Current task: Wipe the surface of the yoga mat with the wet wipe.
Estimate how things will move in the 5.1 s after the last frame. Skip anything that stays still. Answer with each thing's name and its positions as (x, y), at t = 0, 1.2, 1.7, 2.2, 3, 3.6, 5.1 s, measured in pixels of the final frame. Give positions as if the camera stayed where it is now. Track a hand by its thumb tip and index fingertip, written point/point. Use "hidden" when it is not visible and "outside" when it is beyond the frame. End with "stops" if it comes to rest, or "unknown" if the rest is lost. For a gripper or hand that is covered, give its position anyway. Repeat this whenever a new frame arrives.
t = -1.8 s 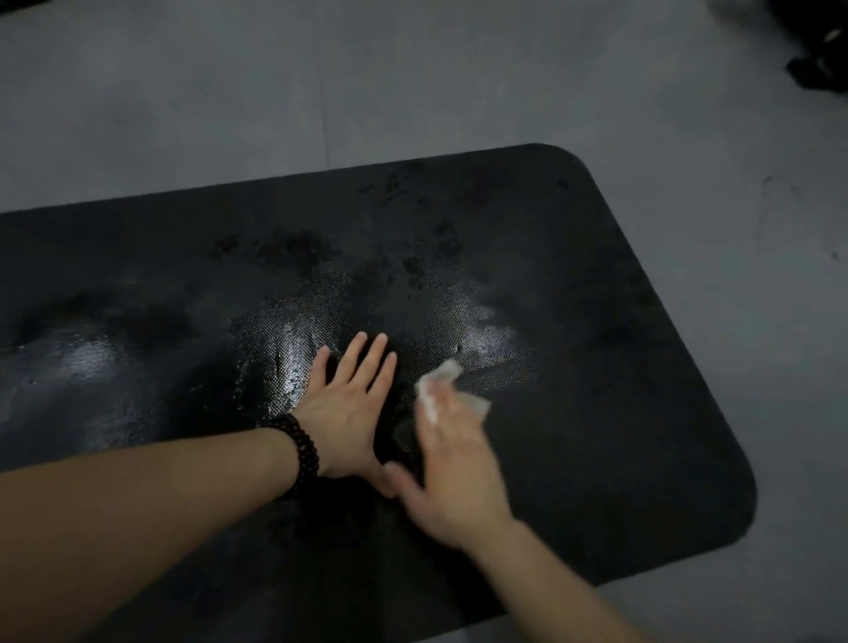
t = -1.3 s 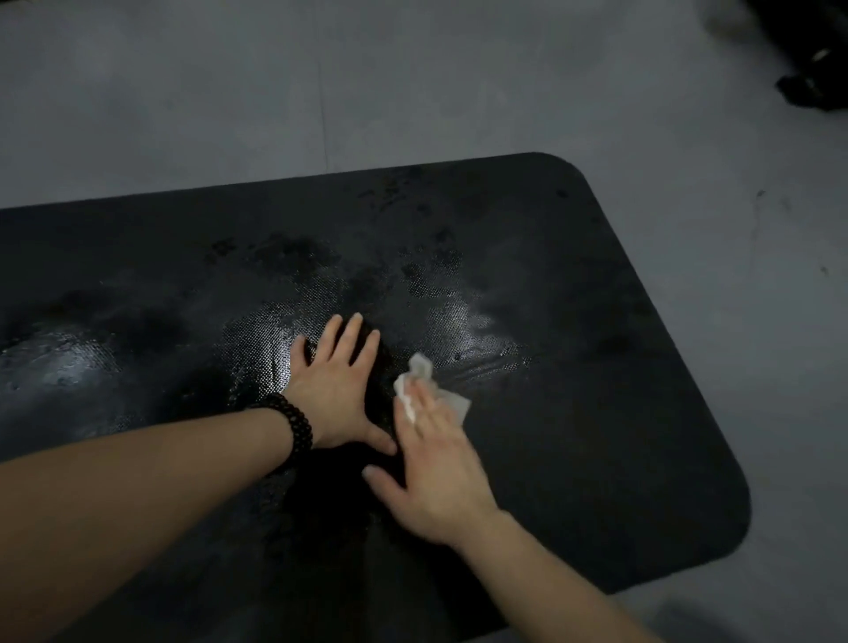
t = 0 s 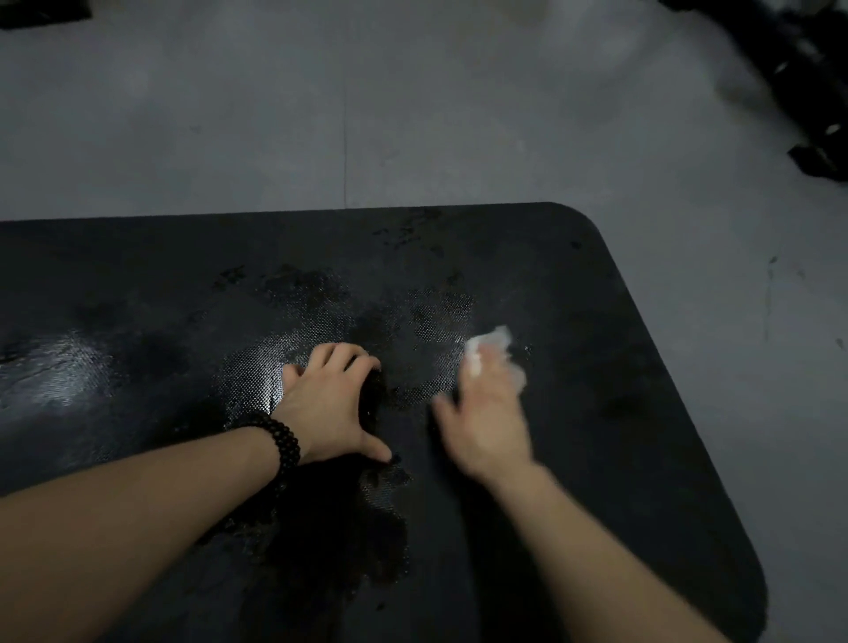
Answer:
white wet wipe: (493, 354) (446, 312) (482, 270) (491, 250) (422, 258) (481, 226) (377, 224)
left hand: (396, 462)/(380, 357) (382, 407)/(370, 293) (382, 383)/(370, 285) (388, 376)/(357, 270) (399, 315)/(357, 280) (399, 313)/(355, 279) (383, 294)/(348, 274)
right hand: (442, 392)/(481, 345) (434, 343)/(446, 296) (466, 290)/(487, 258) (466, 271)/(495, 242) (412, 294)/(415, 252) (455, 249)/(481, 228) (361, 252)/(358, 222)

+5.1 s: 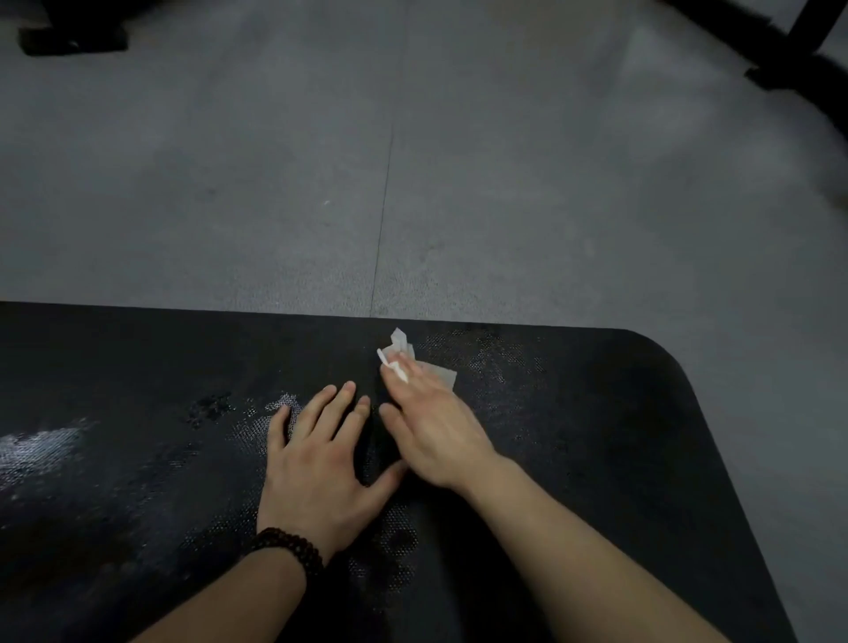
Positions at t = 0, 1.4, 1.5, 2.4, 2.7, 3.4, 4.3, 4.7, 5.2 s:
white wet wipe: (408, 361) (369, 334) (406, 345) (410, 316) (280, 339) (436, 329) (437, 376) (429, 394) (417, 402)
left hand: (405, 462)/(363, 410) (399, 439)/(345, 361) (390, 439)/(342, 362) (264, 453)/(272, 337) (262, 444)/(270, 339) (266, 449)/(260, 336) (264, 445)/(251, 341) (262, 446)/(264, 355) (270, 474)/(266, 358)
right hand: (383, 401)/(384, 352) (347, 365)/(367, 309) (382, 379)/(420, 319) (382, 337)/(421, 298) (226, 401)/(270, 331) (377, 331)/(431, 327) (394, 392)/(454, 370) (395, 425)/(436, 397) (404, 432)/(396, 405)

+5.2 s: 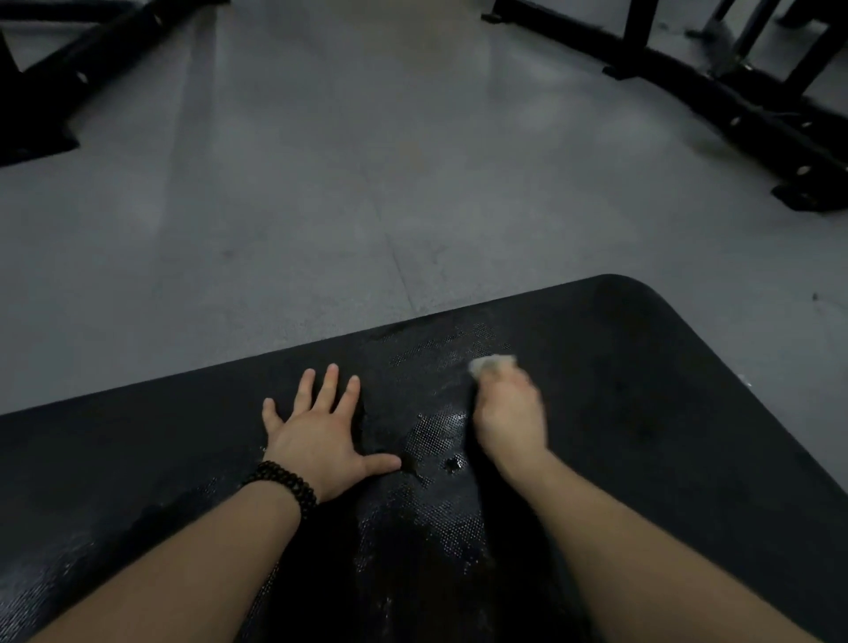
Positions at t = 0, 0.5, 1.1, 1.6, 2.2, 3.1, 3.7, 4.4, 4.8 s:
white wet wipe: (490, 366) (502, 364) (524, 375) (407, 466) (513, 371) (376, 420) (403, 326) (430, 348) (535, 375)
left hand: (403, 455)/(354, 371) (400, 481)/(356, 374) (395, 484)/(359, 375) (398, 500)/(378, 390) (395, 526)/(359, 393) (383, 458)/(345, 355) (382, 462)/(329, 359) (383, 461)/(332, 360) (397, 465)/(377, 393)
right hand: (490, 392)/(472, 375) (500, 389)/(513, 381) (523, 379)/(540, 379) (426, 508)/(405, 485) (518, 386)/(513, 379) (395, 458)/(380, 452) (423, 323)/(403, 325) (439, 389)/(423, 373) (540, 401)/(529, 377)

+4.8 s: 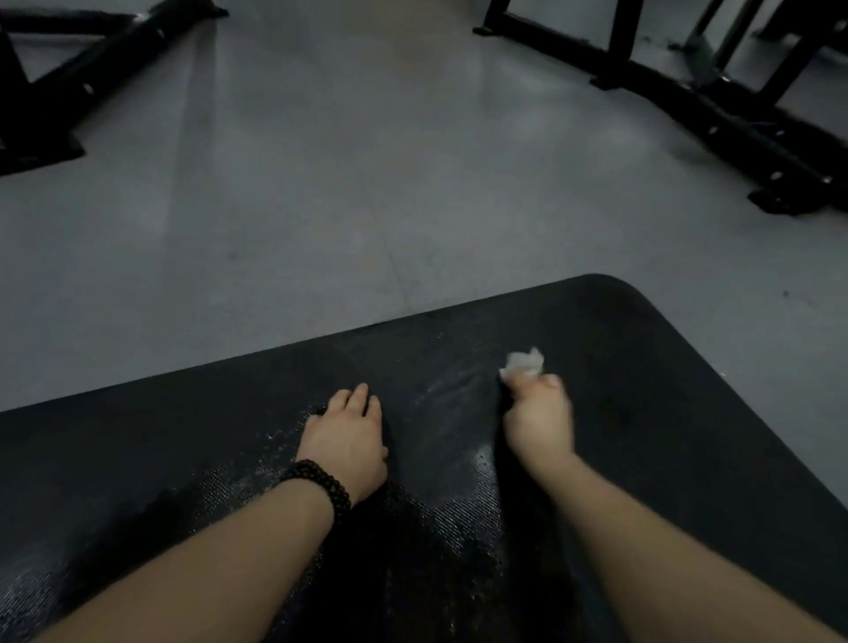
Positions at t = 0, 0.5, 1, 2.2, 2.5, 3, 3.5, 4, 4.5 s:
white wet wipe: (522, 365) (541, 407) (543, 403) (410, 461) (533, 430) (533, 459) (512, 500) (502, 566) (526, 581)
left hand: (395, 450)/(375, 383) (409, 549)/(379, 428) (409, 580)/(379, 432) (409, 562)/(377, 427) (415, 567)/(380, 466) (457, 623)/(388, 477) (459, 620)/(385, 482) (465, 609)/(411, 498) outside/(431, 556)
right hand: (527, 388)/(516, 367) (543, 442)/(527, 408) (547, 453)/(526, 407) (412, 516)/(382, 497) (542, 478)/(515, 444) (539, 509)/(515, 472) (535, 568)/(494, 494) (525, 635)/(473, 576) outside/(514, 571)

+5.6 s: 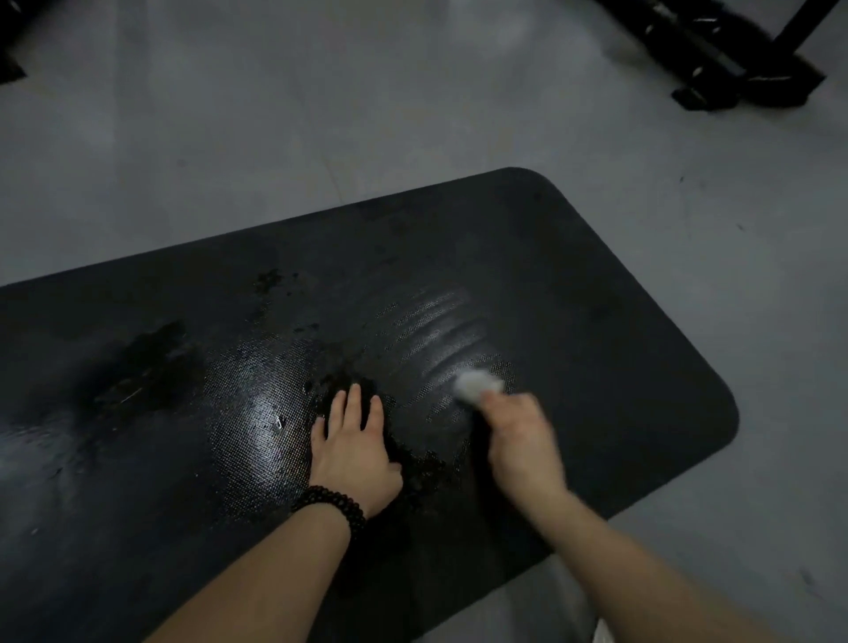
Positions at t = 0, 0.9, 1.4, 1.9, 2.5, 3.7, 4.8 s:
white wet wipe: (477, 386) (533, 402) (545, 417) (564, 442) (484, 488) (463, 487) (449, 520)
left hand: (405, 458)/(373, 384) (434, 506)/(383, 415) (447, 552)/(401, 431) (447, 574)/(401, 443) (416, 565)/(361, 436) (338, 555)/(270, 448) (293, 642)/(231, 504)
right hand: (506, 430)/(478, 395) (542, 433)/(534, 415) (532, 444)/(538, 430) (571, 470)/(567, 457) (479, 550)/(468, 509) (471, 545)/(464, 530) (456, 583)/(451, 559)

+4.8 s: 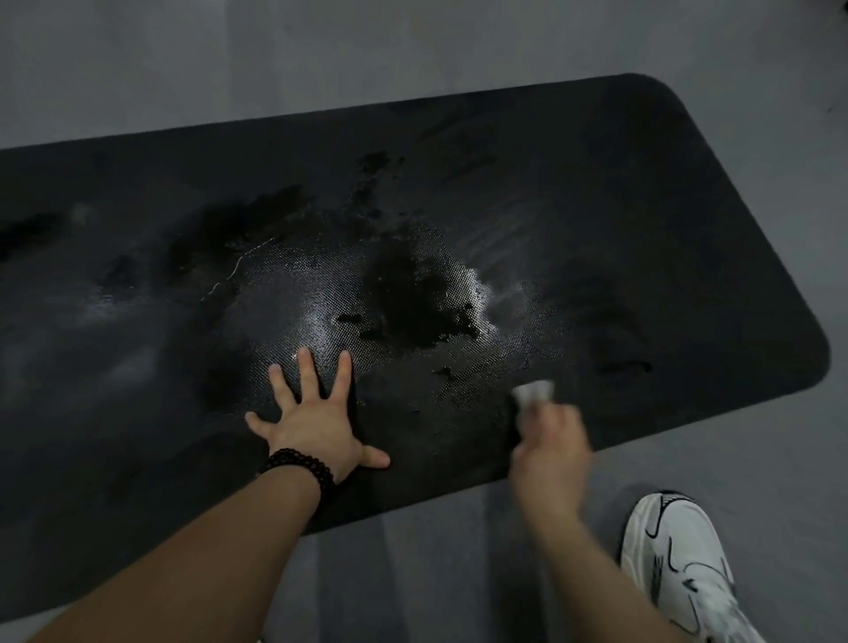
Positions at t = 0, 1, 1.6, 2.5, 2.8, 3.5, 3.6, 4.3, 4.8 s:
white wet wipe: (533, 396) (511, 391) (401, 412) (372, 407) (432, 334) (448, 295) (488, 271) (368, 346) (349, 360)
left hand: (393, 461)/(345, 348) (393, 459)/(345, 348) (393, 458)/(344, 347) (381, 451)/(346, 346) (391, 458)/(343, 347) (392, 460)/(342, 347) (392, 460)/(343, 347) (392, 457)/(340, 346) (353, 395)/(304, 294)
right hand: (532, 447)/(530, 427) (501, 405)/(493, 394) (404, 476)/(392, 430) (382, 454)/(376, 413) (435, 370)/(427, 346) (473, 331)/(452, 299) (501, 303)/(495, 272) (391, 383)/(359, 349) (370, 397)/(339, 360)

